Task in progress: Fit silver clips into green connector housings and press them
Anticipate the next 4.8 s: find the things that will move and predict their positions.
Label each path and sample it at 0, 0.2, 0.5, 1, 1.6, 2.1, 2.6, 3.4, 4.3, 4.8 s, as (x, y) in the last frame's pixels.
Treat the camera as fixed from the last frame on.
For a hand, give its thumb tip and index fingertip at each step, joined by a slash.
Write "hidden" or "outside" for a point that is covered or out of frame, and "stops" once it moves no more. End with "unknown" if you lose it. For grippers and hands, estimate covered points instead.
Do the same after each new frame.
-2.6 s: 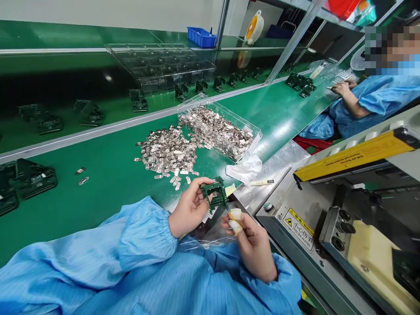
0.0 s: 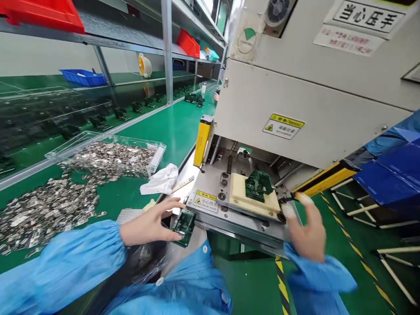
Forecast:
green connector housing: (183, 225) (190, 225) (188, 220) (27, 129) (62, 135) stops
left hand: (180, 235)/(188, 209) (183, 241)/(194, 212) (179, 239)/(189, 211) (49, 131)/(21, 122) (18, 153)/(8, 145) outside outside outside outside (15, 248)/outside

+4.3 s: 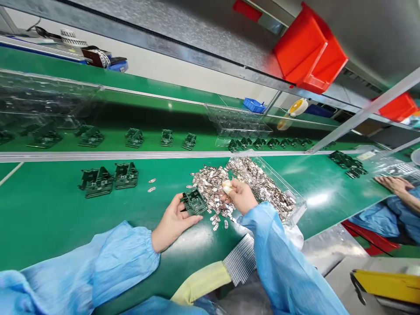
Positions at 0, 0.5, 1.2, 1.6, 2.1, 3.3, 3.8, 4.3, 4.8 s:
green connector housing: (194, 202) (210, 203) (223, 230) (224, 237) (225, 244) (273, 255) (271, 262) (265, 255) (267, 263)
left hand: (201, 216)/(190, 199) (218, 220)/(204, 201) (220, 244)/(220, 220) (217, 241)/(219, 226) (221, 245)/(222, 231) (267, 262)/(258, 239) (267, 265)/(262, 244) (262, 260)/(254, 240) (261, 267)/(259, 250)
right hand: (222, 188)/(221, 189) (236, 207)/(237, 207) (228, 245)/(226, 238) (224, 245)/(224, 239) (225, 248)/(233, 244) (248, 292)/(240, 288) (237, 285)/(233, 298) (254, 308)/(254, 306) (269, 279)/(267, 272)

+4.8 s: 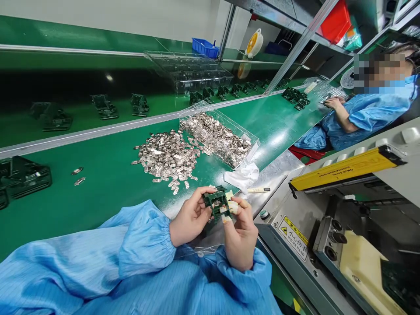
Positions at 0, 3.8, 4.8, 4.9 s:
green connector housing: (139, 105) hidden (141, 194) (153, 192)
left hand: (216, 207)/(215, 194) (166, 90)/(158, 89) (139, 205)/(131, 178) (154, 203)/(143, 180)

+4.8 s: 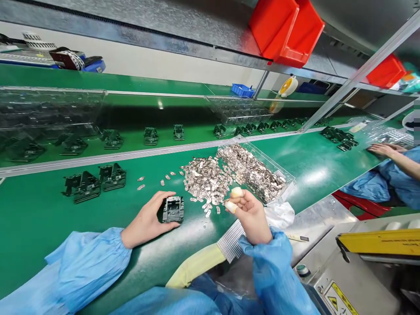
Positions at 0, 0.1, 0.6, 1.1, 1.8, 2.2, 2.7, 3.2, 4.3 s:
green connector housing: (173, 209) (185, 210) (217, 231) (220, 236) (220, 243) (230, 263) (252, 228) (252, 227) (253, 251)
left hand: (178, 220)/(177, 195) (192, 222)/(186, 199) (224, 250)/(215, 220) (222, 248)/(218, 226) (219, 243)/(217, 232) (229, 259)/(228, 245) (255, 235)/(249, 218) (251, 233)/(248, 217) (247, 254)/(249, 238)
right hand: (226, 203)/(228, 197) (229, 214)/(226, 206) (235, 246)/(233, 242) (221, 247)/(220, 246) (221, 245)/(226, 242) (237, 266)/(241, 264) (234, 257)/(229, 265) (232, 264)/(228, 270) (252, 256)/(250, 251)

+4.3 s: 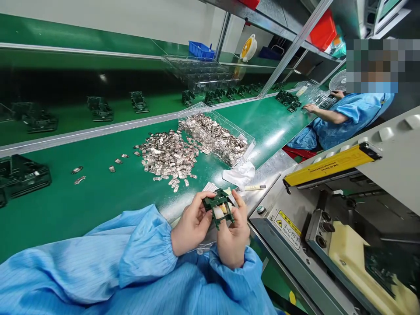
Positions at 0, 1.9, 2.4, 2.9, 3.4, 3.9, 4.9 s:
green connector housing: (387, 270) (266, 237) (263, 225) (166, 99) (174, 97) stops
green connector housing: (219, 207) (370, 260) stops
green connector housing: (138, 101) (138, 101) (138, 101) (139, 134) (140, 168) (142, 204) (179, 185)
left hand: (214, 211)/(216, 198) (263, 253)/(275, 228) (258, 232)/(273, 212) (176, 99)/(163, 88) (166, 102)/(157, 81) (147, 220)/(129, 182) (184, 197)/(173, 177)

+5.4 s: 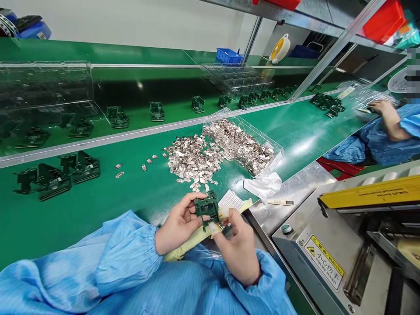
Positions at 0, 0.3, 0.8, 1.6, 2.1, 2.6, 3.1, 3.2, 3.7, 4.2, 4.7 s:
green connector housing: (208, 209) (211, 214) (215, 216) (214, 225) (231, 242) (239, 206) (241, 208) (239, 208) (234, 212) (239, 222) (244, 228)
left hand: (209, 218)/(206, 198) (211, 222)/(210, 201) (207, 219)/(211, 206) (211, 225)/(212, 213) (222, 236)/(224, 221) (237, 211)/(233, 195) (233, 212)/(235, 198) (233, 212)/(234, 197) (230, 215)/(232, 200) (231, 221)/(233, 206) (233, 227)/(235, 214)
right hand: (219, 229)/(220, 226) (217, 226)/(222, 218) (215, 226)/(223, 218) (215, 226)/(226, 217) (240, 245)/(242, 237) (224, 226)/(222, 233) (220, 235)/(219, 242) (222, 238)/(221, 246) (230, 242)/(228, 245) (240, 229)/(239, 226) (239, 226)/(249, 212)

